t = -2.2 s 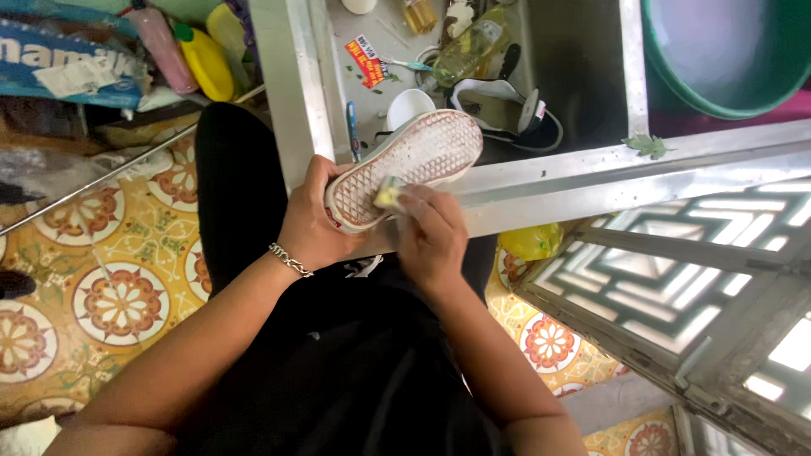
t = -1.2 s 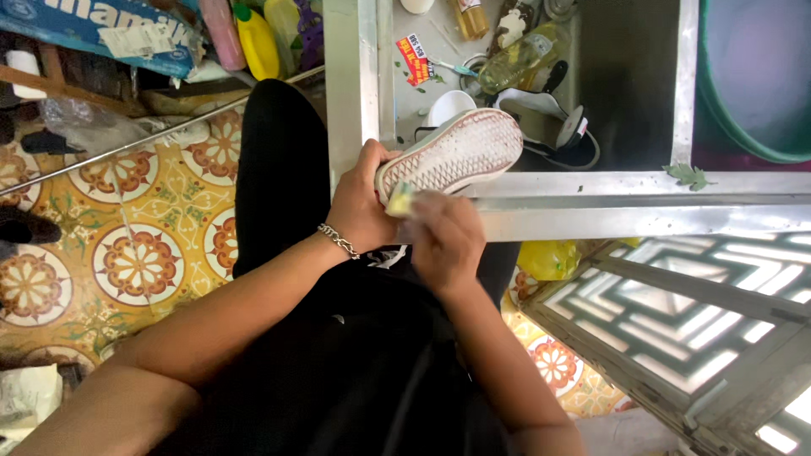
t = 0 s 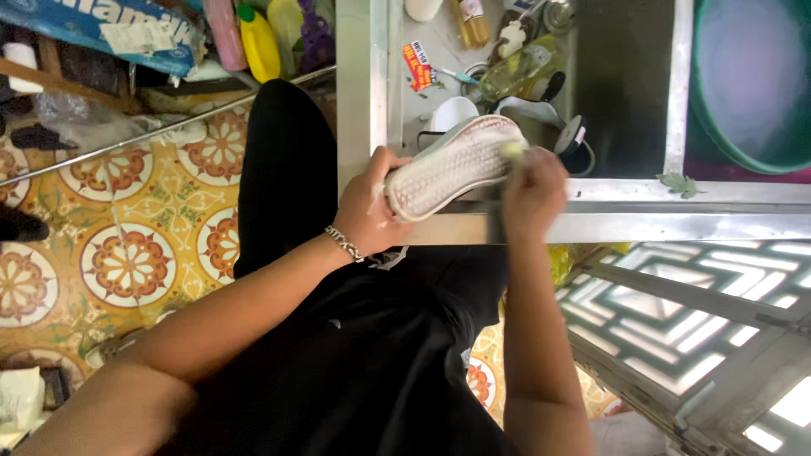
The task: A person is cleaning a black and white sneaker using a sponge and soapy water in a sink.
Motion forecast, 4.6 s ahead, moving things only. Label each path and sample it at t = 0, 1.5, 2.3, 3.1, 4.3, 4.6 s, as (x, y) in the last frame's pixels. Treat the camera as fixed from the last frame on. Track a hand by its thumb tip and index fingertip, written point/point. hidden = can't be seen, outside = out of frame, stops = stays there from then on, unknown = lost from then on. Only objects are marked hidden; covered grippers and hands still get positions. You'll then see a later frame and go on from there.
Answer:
black and white sneaker: (452, 167) (462, 174) (439, 179) (432, 174) stops
yellow and green sponge: (511, 155) (615, 204) (526, 198) (531, 181) (501, 194) (492, 196)
left hand: (416, 212)/(407, 167) (499, 204)/(514, 169) (488, 208)/(492, 188) (487, 214)/(497, 188) (483, 245)/(502, 177) (485, 240)/(504, 175)
right hand: (528, 163)/(524, 158) (595, 208)/(641, 185) (522, 208)/(536, 206) (549, 195)/(540, 196) (508, 199)/(511, 204) (503, 205)/(498, 213)

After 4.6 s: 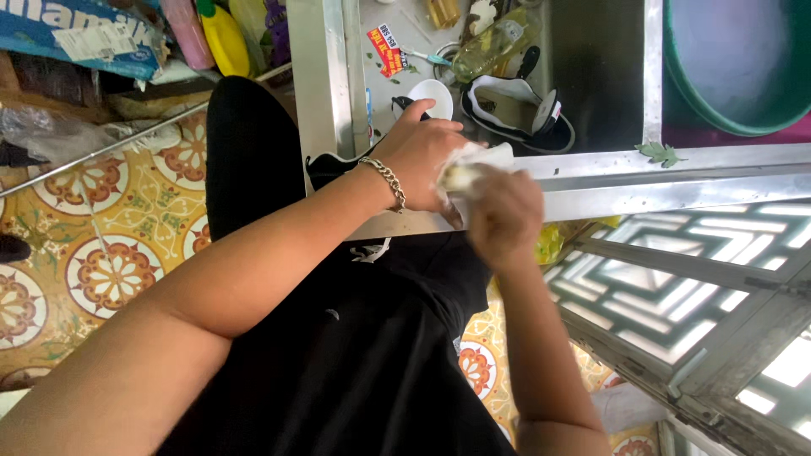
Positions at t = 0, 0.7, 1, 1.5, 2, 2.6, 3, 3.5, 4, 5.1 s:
black and white sneaker: (399, 167) (400, 167) (399, 167) (403, 168) (397, 172) (398, 168) (392, 167) (474, 160) (455, 148) (453, 146)
yellow and green sponge: (461, 179) (490, 163) (490, 163) (514, 159) (502, 161) (485, 174) (543, 172) (600, 216) (536, 213) (569, 189)
left hand: (460, 224)/(474, 156) (466, 232)/(472, 137) (472, 206)/(469, 152) (459, 194)/(466, 159) (454, 195)/(459, 167) (459, 198)/(454, 172) (502, 208)/(488, 140) (538, 224)/(525, 208) (533, 205)/(505, 214) (528, 194)/(495, 197)
right hand: (473, 187)/(469, 195) (509, 170)/(500, 173) (507, 169)/(503, 171) (531, 162)/(524, 155) (503, 165)/(504, 164) (487, 183)/(491, 179) (541, 174)/(546, 163) (592, 222)/(601, 228) (538, 230)/(540, 242) (573, 196)/(567, 206)

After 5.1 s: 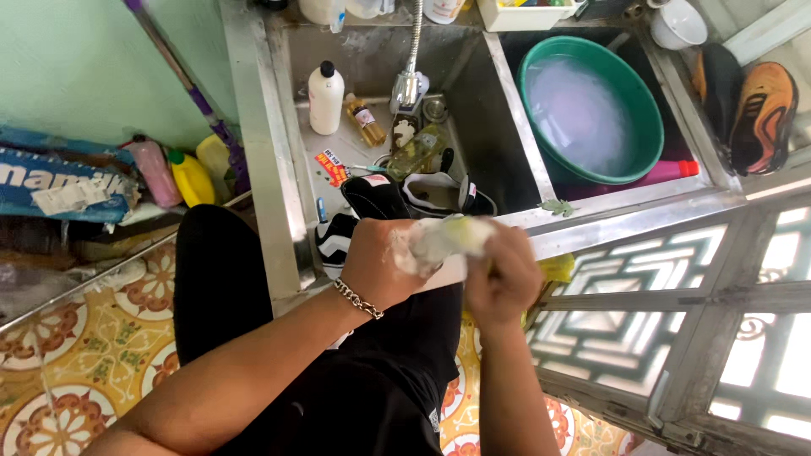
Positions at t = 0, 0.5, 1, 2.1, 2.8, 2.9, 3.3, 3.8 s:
black and white sneaker: (378, 220) (366, 217) (359, 219) (364, 219) (363, 216) (365, 213) (366, 207) (386, 212)
yellow and green sponge: (466, 236) (470, 232) (456, 240) (465, 223) (457, 225) (466, 218) (465, 215) (520, 219)
left hand: (442, 247)/(417, 253) (435, 246)/(417, 235) (431, 255)/(404, 246) (432, 247)/(407, 238) (434, 243)/(419, 226) (428, 243)/(418, 225) (435, 238)/(421, 221) (416, 264)/(386, 220)
right hand: (470, 240)/(469, 249) (470, 233)/(476, 234) (455, 242)/(467, 256) (467, 226)/(464, 234) (463, 231)/(459, 243) (465, 221)/(461, 226) (466, 222)/(465, 228) (521, 235)/(526, 218)

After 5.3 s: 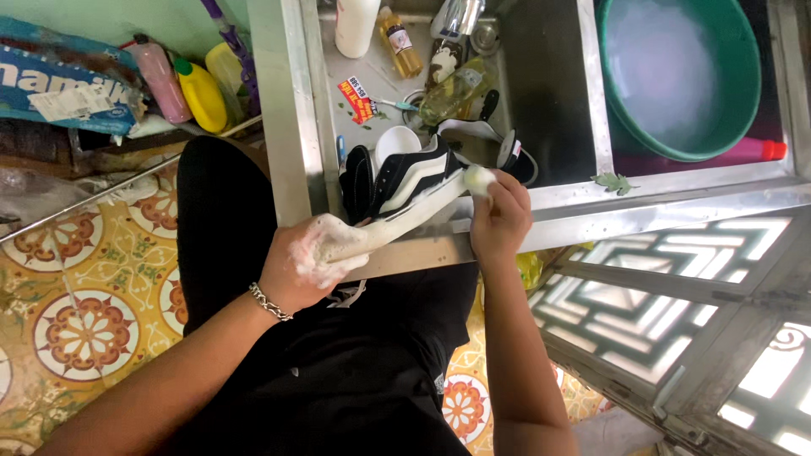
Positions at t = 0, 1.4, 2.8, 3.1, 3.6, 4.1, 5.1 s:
black and white sneaker: (399, 196) (395, 183) (377, 193) (369, 187) (373, 181) (389, 181) (367, 191)
yellow and green sponge: (479, 182) (391, 251) (430, 215) (407, 231) (468, 209) (450, 250) (425, 238)
left hand: (368, 255)/(351, 241) (384, 263)/(376, 215) (380, 245)/(366, 218) (371, 243)/(361, 220) (363, 256)/(361, 235) (393, 256)/(404, 228) (381, 257)/(383, 239)
right hand: (485, 189)/(484, 193) (386, 260)/(399, 264) (435, 221)/(438, 226) (424, 238)/(422, 258) (471, 225)/(467, 218) (450, 248)/(462, 222) (420, 240)/(426, 236)

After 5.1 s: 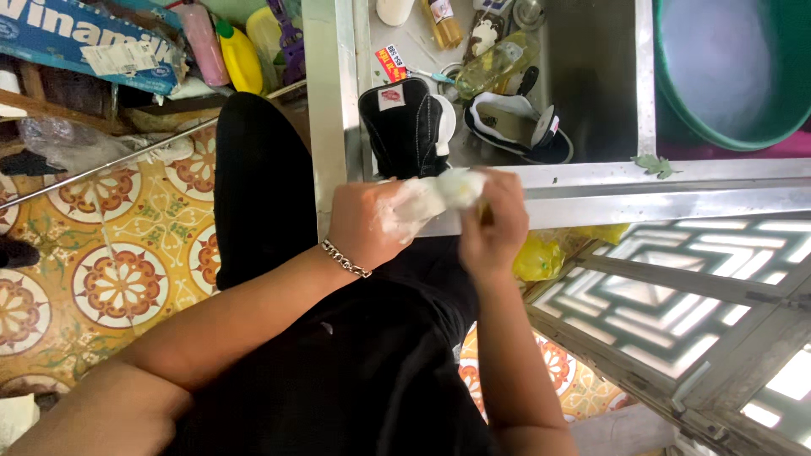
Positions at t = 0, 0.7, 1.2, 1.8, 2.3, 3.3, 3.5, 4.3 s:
black and white sneaker: (408, 142) (411, 147) (416, 140) (400, 136) (396, 135) (372, 133) (408, 142) (427, 134)
yellow and green sponge: (464, 190) (422, 217) (457, 203) (461, 175) (426, 192) (525, 171) (528, 175) (497, 192)
left hand: (416, 211)/(419, 192) (418, 212)/(411, 217) (430, 213)/(431, 182) (431, 183)/(417, 167) (422, 190)/(403, 181) (428, 189)/(412, 117) (484, 190)/(473, 150) (500, 184)/(484, 162)
right hand: (458, 192)/(465, 188) (426, 221)/(427, 227) (459, 200)/(457, 200) (460, 180)/(466, 172) (429, 188)/(428, 185) (523, 179)/(532, 159) (529, 173)/(531, 162) (501, 184)/(497, 189)

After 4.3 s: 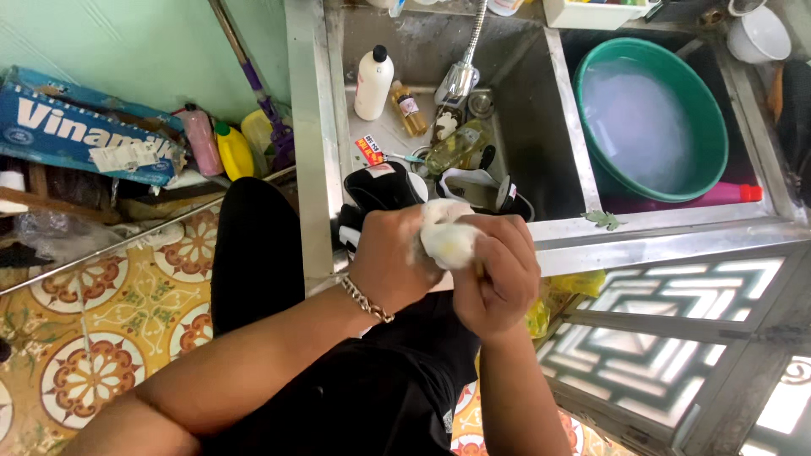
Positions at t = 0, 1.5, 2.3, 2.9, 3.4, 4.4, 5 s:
black and white sneaker: (393, 205) (419, 224) (392, 228) (379, 218) (388, 206) (382, 202) (378, 199)
yellow and green sponge: (451, 246) (515, 236) (416, 258) (405, 263) (419, 260) (445, 249) (418, 272)
left hand: (456, 241)/(441, 224) (370, 272)/(374, 206) (392, 302)/(372, 217) (402, 266)/(376, 208) (394, 268)/(387, 236) (404, 270)/(386, 234) (394, 267)/(383, 229)
right hand: (453, 239)/(451, 243) (517, 244)/(522, 229) (419, 259)/(419, 258) (410, 258)/(410, 262) (429, 261)/(424, 256) (445, 252)/(441, 246) (419, 276)/(424, 272)

